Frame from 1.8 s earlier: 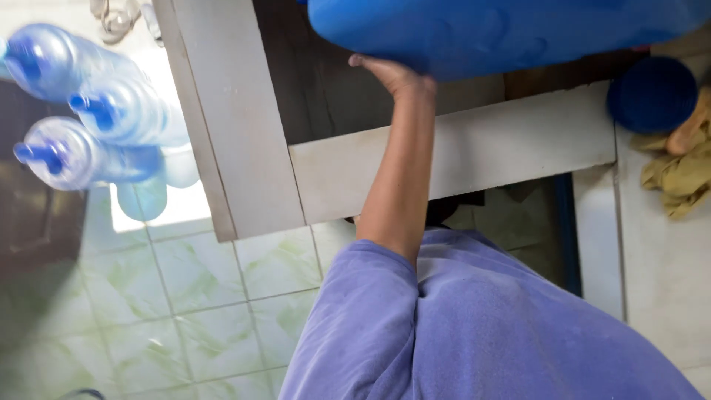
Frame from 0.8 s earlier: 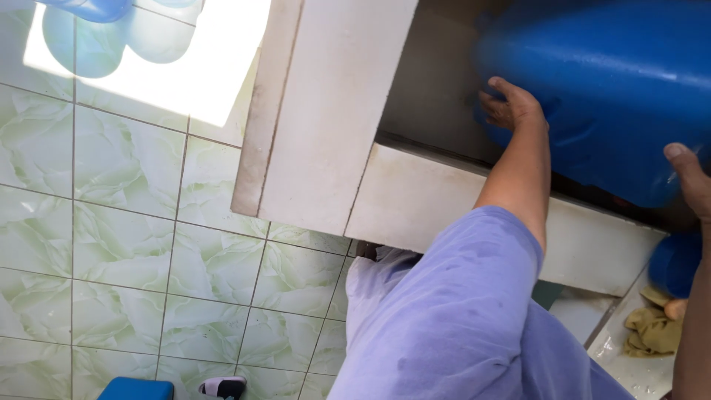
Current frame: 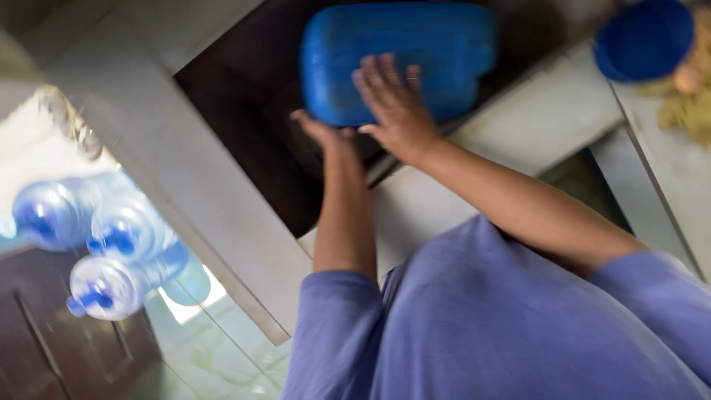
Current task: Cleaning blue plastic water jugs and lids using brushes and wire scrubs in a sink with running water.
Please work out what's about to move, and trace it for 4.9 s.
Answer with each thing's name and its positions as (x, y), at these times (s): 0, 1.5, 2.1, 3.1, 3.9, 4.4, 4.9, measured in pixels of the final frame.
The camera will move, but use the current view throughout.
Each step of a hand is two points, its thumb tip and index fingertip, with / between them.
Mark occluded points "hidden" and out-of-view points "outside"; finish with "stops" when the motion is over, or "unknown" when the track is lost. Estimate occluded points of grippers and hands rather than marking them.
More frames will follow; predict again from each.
blue plastic water jug: (398, 62) (397, 37) (352, 51) (332, 67) (359, 44) (372, 48) (461, 39)
left hand: (296, 114)/(322, 89) (289, 96)/(312, 84) (272, 96)/(272, 103) (285, 92)/(276, 104) (292, 85)/(279, 99) (300, 82)/(275, 91) (374, 97)/(259, 91)
right hand: (365, 130)/(360, 71) (397, 112)/(380, 49) (395, 131)/(353, 84) (390, 113)/(355, 69) (404, 83)/(384, 26) (431, 28)/outside outside

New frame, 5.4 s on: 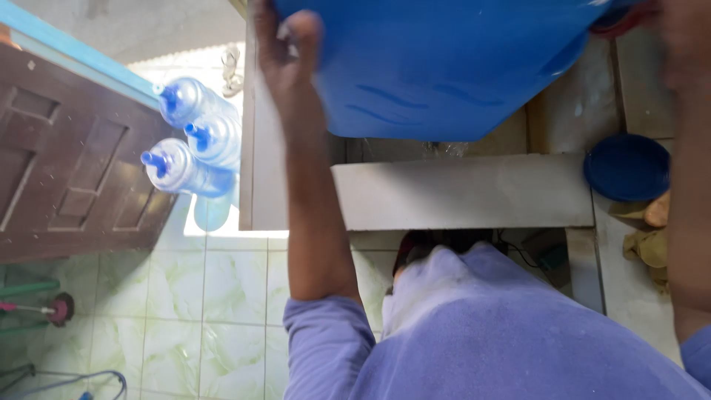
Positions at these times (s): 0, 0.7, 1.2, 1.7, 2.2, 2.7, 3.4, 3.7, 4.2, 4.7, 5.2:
blue plastic water jug: (439, 64) (475, 48) (448, 43) (417, 42) (404, 50) (441, 89) (400, 97) (448, 116) outside outside outside
left hand: (317, 39)/outside (332, 56)/(314, 22) (275, 70)/(304, 34) (264, 66)/(277, 28) (272, 60)/(285, 39) (257, 93)/(303, 67) (277, 134)/(323, 123) (317, 137)/(354, 127) (529, 232)/(546, 225) outside outside
right hand: (632, 10)/(616, 22) outside (669, 6)/outside (620, 6)/outside outside outside (473, 134)/(539, 15) (536, 212)/(644, 85) outside outside outside

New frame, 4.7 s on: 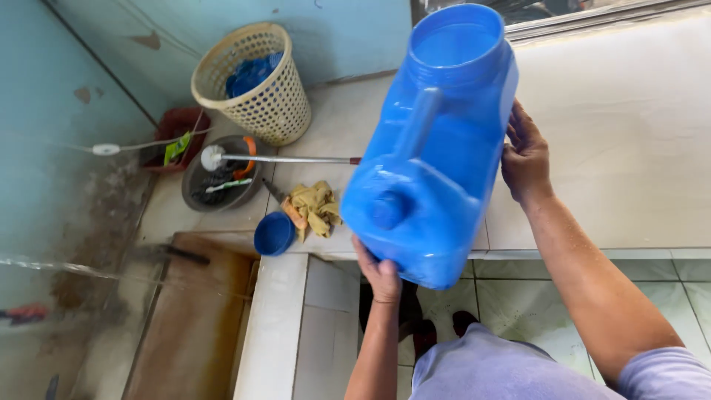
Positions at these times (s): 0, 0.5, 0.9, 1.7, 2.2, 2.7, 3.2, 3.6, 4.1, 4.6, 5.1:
blue plastic water jug: (433, 150) (484, 143) (604, 102) (623, 103) (599, 133) hidden hidden hidden hidden hidden hidden
round blue jug lid: (274, 233) (274, 233) (274, 233) (274, 233) (274, 233) (274, 233) (252, 242) (197, 272) (217, 291) (217, 305) (218, 318)
green and white toothbrush: (229, 184) (229, 184) (229, 184) (229, 184) (229, 184) (229, 184) (229, 184) (209, 193) (236, 188) (176, 252) (125, 324)
left hand: (391, 267)/(362, 225) (458, 241)/(412, 175) (574, 197)/(502, 137) (627, 131)/(553, 96) (478, 202)/(455, 187) (314, 256)/(306, 245) (259, 265)/(252, 260) (182, 289)/(186, 288) (198, 302)/(210, 293) (192, 331)/(210, 307) (192, 349)/(204, 323)
right hand: (498, 145)/(507, 101) (562, 157)/(552, 132) (698, 159)/(663, 130) (649, 132)/(669, 113) (487, 211)/(492, 191) (327, 258)/(319, 244) (240, 243)/(231, 234) (228, 201)/(215, 195) (263, 188)/(259, 188) (230, 244)/(223, 244) (206, 304)/(192, 310)

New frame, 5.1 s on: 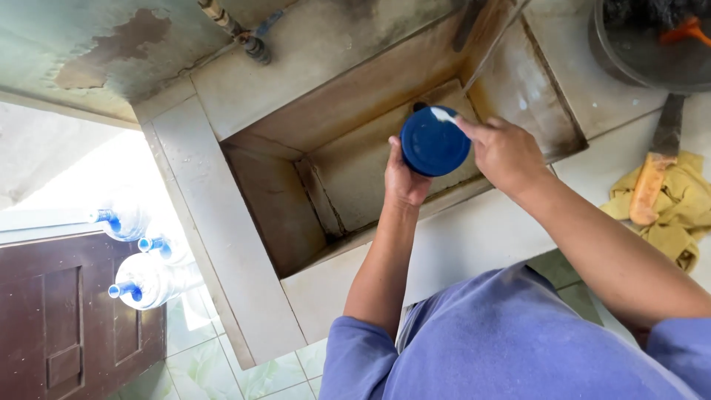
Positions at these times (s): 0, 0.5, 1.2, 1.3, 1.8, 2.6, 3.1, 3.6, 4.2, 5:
round blue jug lid: (434, 141) (447, 131) (455, 129) (459, 127) (459, 131) (455, 131) (475, 131) (478, 129) (457, 138) (423, 137)
green and white toothbrush: (451, 119) (431, 148) (483, 127) (465, 148) (677, 38) (650, 34) stops
orange scrub brush: (685, 32) (685, 32) (685, 32) (685, 32) (685, 32) outside (695, 1) (644, 53) (664, 23) (447, 149)
left hand: (388, 137)/(417, 125) (400, 130)/(430, 123) (450, 147)/(452, 137) (450, 140)/(453, 133) (436, 118)/(439, 133) (435, 121)/(439, 133) (459, 121)/(462, 130) (462, 114)/(465, 126) (447, 132)/(445, 125) (381, 131)/(412, 122)
right hand: (470, 143)/(450, 127) (470, 159)/(450, 139) (505, 151)/(492, 130) (500, 158)/(486, 139) (671, 55)/(665, 43) outside outside (661, 42)/(657, 35) (658, 43)/(657, 35) (451, 153)/(451, 153)

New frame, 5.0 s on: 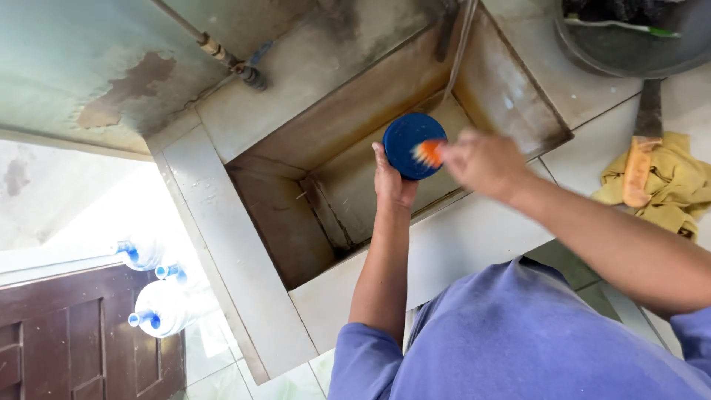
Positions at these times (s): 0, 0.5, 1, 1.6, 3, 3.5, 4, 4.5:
round blue jug lid: (414, 146) (427, 148) (427, 150) (423, 158) (381, 146) (389, 134) stops
orange scrub brush: (434, 153) (412, 155) (444, 149) (436, 152) (415, 153) (419, 122) (418, 155) (421, 155)
left hand: (374, 143)/(403, 133) (382, 143)/(409, 135) (394, 146)/(414, 137) (433, 170)/(427, 168) (346, 148)/(369, 133) (356, 146)/(372, 134) (367, 138)/(374, 129) (340, 140)/(368, 119)
right hand: (439, 156)/(439, 157) (434, 159)/(428, 151) (451, 167)/(447, 160) (449, 161)/(448, 153) (426, 159)/(423, 146) (429, 143)/(427, 129) (436, 158)/(428, 147) (439, 168)/(427, 157)

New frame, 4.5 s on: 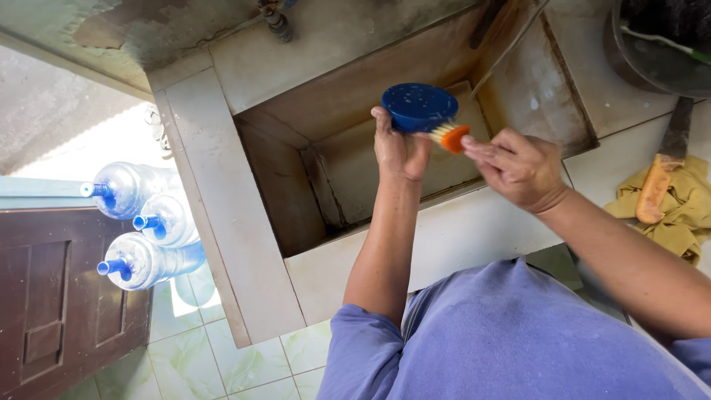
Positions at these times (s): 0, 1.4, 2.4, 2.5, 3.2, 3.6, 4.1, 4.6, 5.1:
round blue jug lid: (419, 107) (466, 124) (464, 149) (475, 130) (463, 142) (456, 139) (456, 143) (466, 141) (478, 124)
orange scrub brush: (454, 138) (493, 76) (497, 115) (458, 160) (514, 105) (514, 92) (508, 121) (522, 102) (470, 146)
left hand: (370, 109)/(401, 93) (471, 155)/(468, 131) (473, 165)/(464, 154) (467, 169)/(459, 160) (476, 157)/(459, 154) (467, 156)/(445, 156) (457, 157)/(442, 152) (473, 165)/(463, 162) (474, 161)/(465, 153)
right hand: (476, 152)/(467, 138) (503, 105)/(505, 78) (524, 86)/(547, 109) (489, 124)/(519, 136) (511, 100)/(548, 111) (518, 76)/(547, 97) (519, 89)/(506, 110) (531, 85)/(536, 87) (501, 104)/(527, 119)

